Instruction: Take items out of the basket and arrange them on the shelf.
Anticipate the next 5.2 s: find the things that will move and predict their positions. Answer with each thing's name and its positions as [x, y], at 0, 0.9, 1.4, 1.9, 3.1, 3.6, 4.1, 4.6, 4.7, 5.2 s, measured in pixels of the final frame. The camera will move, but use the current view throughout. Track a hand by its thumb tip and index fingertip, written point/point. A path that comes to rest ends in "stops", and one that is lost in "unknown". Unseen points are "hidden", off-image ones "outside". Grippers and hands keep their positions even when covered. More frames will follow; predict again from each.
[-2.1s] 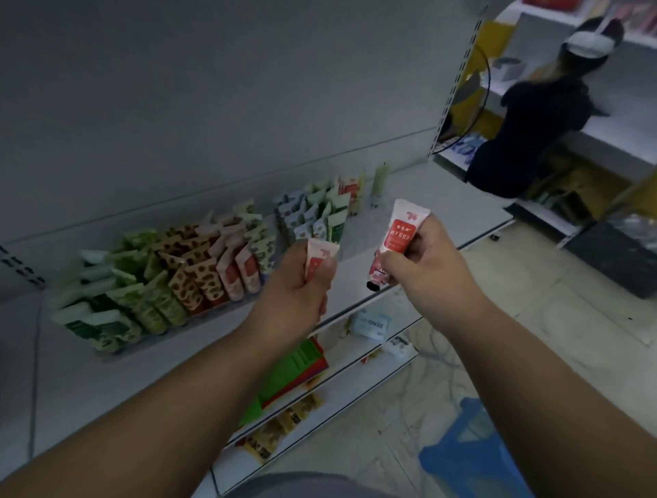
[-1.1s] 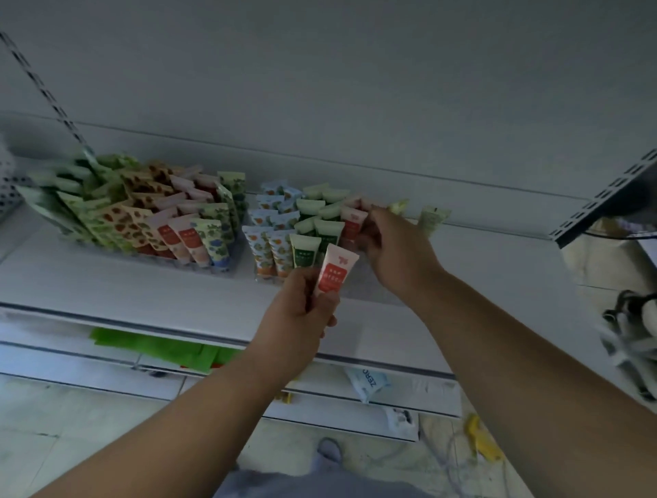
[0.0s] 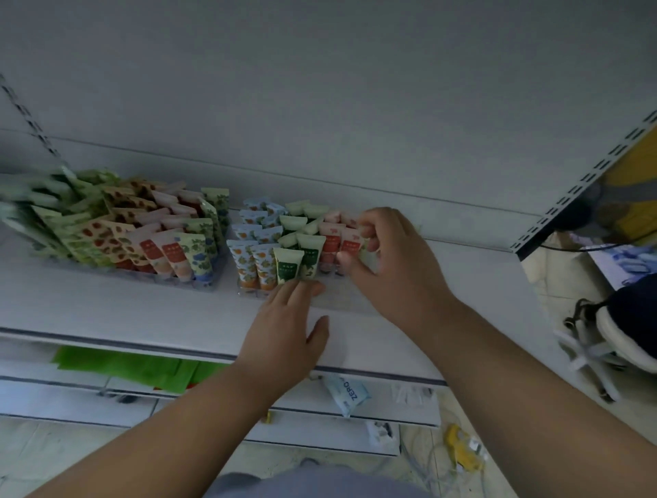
pink hand cream tube: hidden hidden outside outside outside outside [126, 433] [337, 311] [346, 279] [326, 255]
pink hand cream tube: hidden hidden hidden hidden outside outside [33, 372] [269, 317] [284, 310] [300, 304]
left hand: [326, 316]/[321, 288] outside outside outside outside outside [65, 354]/[73, 335] [253, 320]/[263, 304] [265, 314]/[276, 304] [291, 320]/[294, 308]
right hand: [343, 255]/[358, 227] outside outside outside outside outside [136, 361]/[151, 357] [346, 281]/[340, 315] [355, 262]/[353, 284] [329, 246]/[325, 232]

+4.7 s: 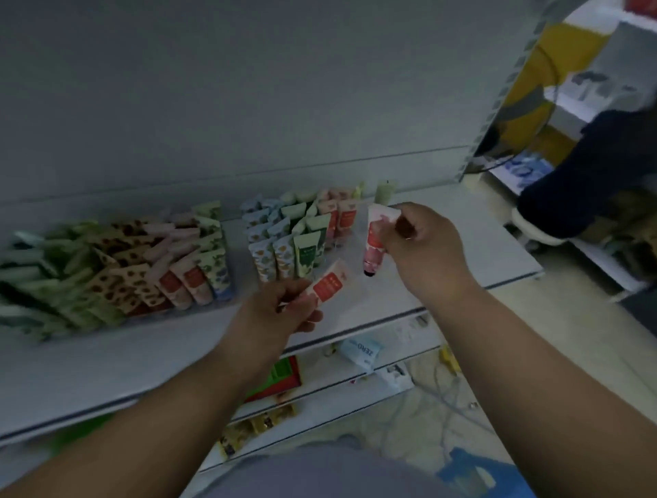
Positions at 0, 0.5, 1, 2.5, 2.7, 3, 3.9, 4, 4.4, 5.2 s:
pink hand cream tube: [377, 238] [335, 231] stops
pink hand cream tube: [322, 289] [335, 278] [368, 240] hidden hidden hidden hidden hidden hidden [354, 229]
green hand cream tube: hidden hidden hidden hidden hidden hidden outside outside outside [238, 377]
yellow hand cream tube: hidden hidden hidden hidden hidden hidden hidden hidden outside [150, 383]
left hand: [309, 298]/[311, 287] [334, 294]/[332, 283] [364, 267]/[353, 249] outside outside outside outside outside outside [168, 368]/[172, 368]
right hand: [380, 221]/[387, 239] [336, 221]/[326, 211] [373, 220]/[375, 222] outside outside outside outside outside outside [232, 366]/[234, 360]

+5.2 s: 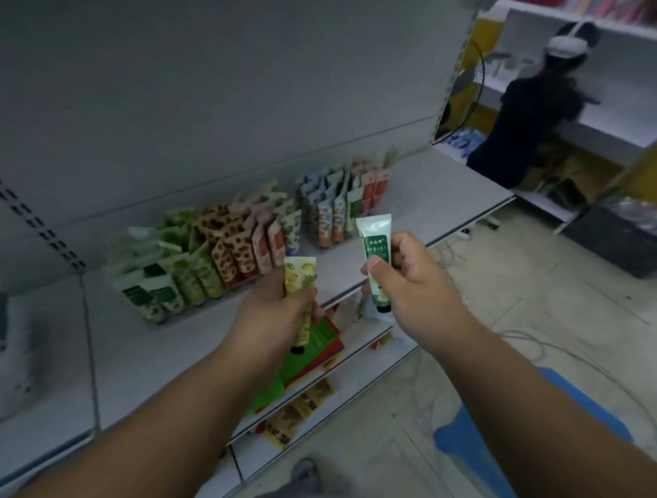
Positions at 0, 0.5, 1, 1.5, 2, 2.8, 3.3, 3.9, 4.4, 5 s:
green hand cream tube: [378, 259] [391, 187] [365, 200] stops
yellow hand cream tube: [301, 296] [346, 226] [356, 223] [407, 182] [394, 151] hidden hidden hidden hidden hidden
left hand: [311, 282]/[314, 281] [351, 229]/[353, 221] [361, 230]/[359, 221] [408, 197]/[406, 190] [407, 217]/[395, 203] [379, 228]/[371, 219] [109, 455]/[79, 442] outside outside outside
right hand: [371, 254]/[369, 252] [388, 190]/[391, 185] [364, 204]/[368, 200] [410, 173]/[410, 175] [395, 137]/[395, 139] [384, 178]/[379, 160] [76, 390]/[61, 341] outside outside outside

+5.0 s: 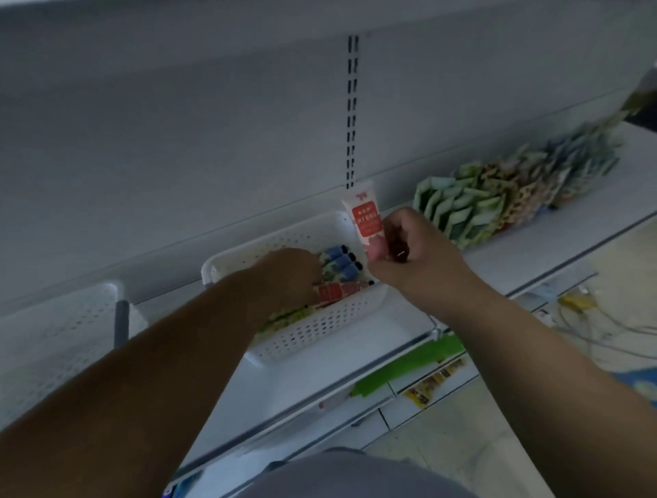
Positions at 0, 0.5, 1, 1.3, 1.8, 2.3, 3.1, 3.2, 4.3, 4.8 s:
pink hand cream tube: [368, 224] [420, 234] outside outside outside [621, 161] stops
pink hand cream tube: [337, 292] [324, 246] [623, 275] outside [645, 171] [629, 178] [642, 146] [641, 147] [630, 162] [630, 162]
left hand: [331, 287]/[316, 281] [334, 234]/[332, 241] [648, 257]/[647, 251] outside [652, 169]/[649, 168] [633, 184]/[639, 175] [627, 198]/[605, 184] [626, 199]/[606, 183] [565, 315]/[546, 300] [402, 346]/[377, 330]
right hand: [367, 255]/[379, 241] [405, 267]/[404, 249] outside outside outside [616, 169]/[623, 164] [646, 137]/[633, 136] [647, 138]/[637, 138] [638, 235]/[601, 205] [411, 269]/[397, 250]

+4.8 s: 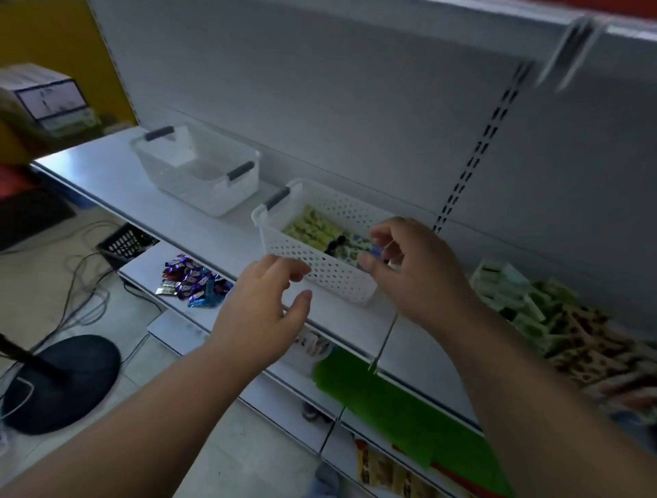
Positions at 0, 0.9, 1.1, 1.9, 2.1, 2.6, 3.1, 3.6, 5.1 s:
yellow hand cream tube: hidden [305, 222] [309, 219] [366, 196] [399, 197] outside outside outside outside
yellow hand cream tube: hidden hidden hidden [330, 235] [339, 217] outside outside outside outside
left hand: [307, 292]/[307, 269] [267, 195]/[276, 185] [271, 197]/[281, 186] [328, 235]/[339, 228] [342, 224]/[348, 208] outside/[612, 471] outside outside outside
right hand: [359, 254]/[367, 237] [312, 233]/[314, 240] [321, 232]/[326, 231] [346, 211]/[359, 204] [379, 218]/[386, 201] outside outside outside outside

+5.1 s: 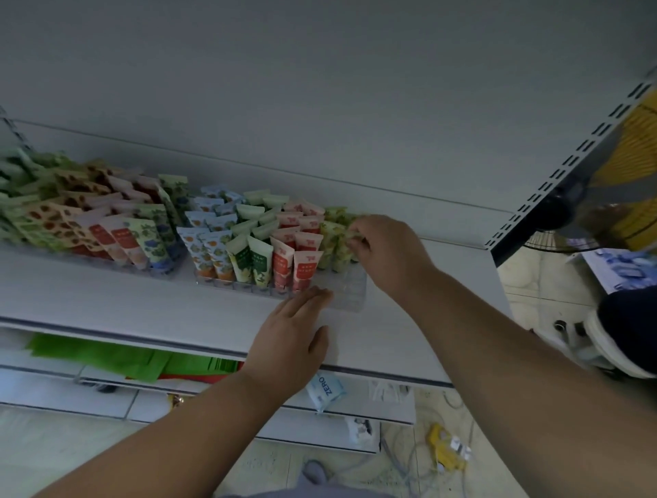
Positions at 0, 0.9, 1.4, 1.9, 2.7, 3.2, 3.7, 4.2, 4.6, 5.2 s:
yellow hand cream tube: hidden outside outside outside outside outside outside [108, 382] [345, 326] [339, 243]
yellow hand cream tube: hidden hidden hidden hidden outside outside outside [42, 342] [244, 297] [279, 293]
left hand: [322, 328]/[326, 292] outside outside outside outside outside outside [76, 345]/[96, 333] [248, 311]/[252, 292] [268, 315]/[274, 303]
right hand: [348, 240]/[351, 239] outside outside outside outside outside outside [3, 396]/[28, 387] [307, 321]/[315, 339] [321, 258]/[341, 255]

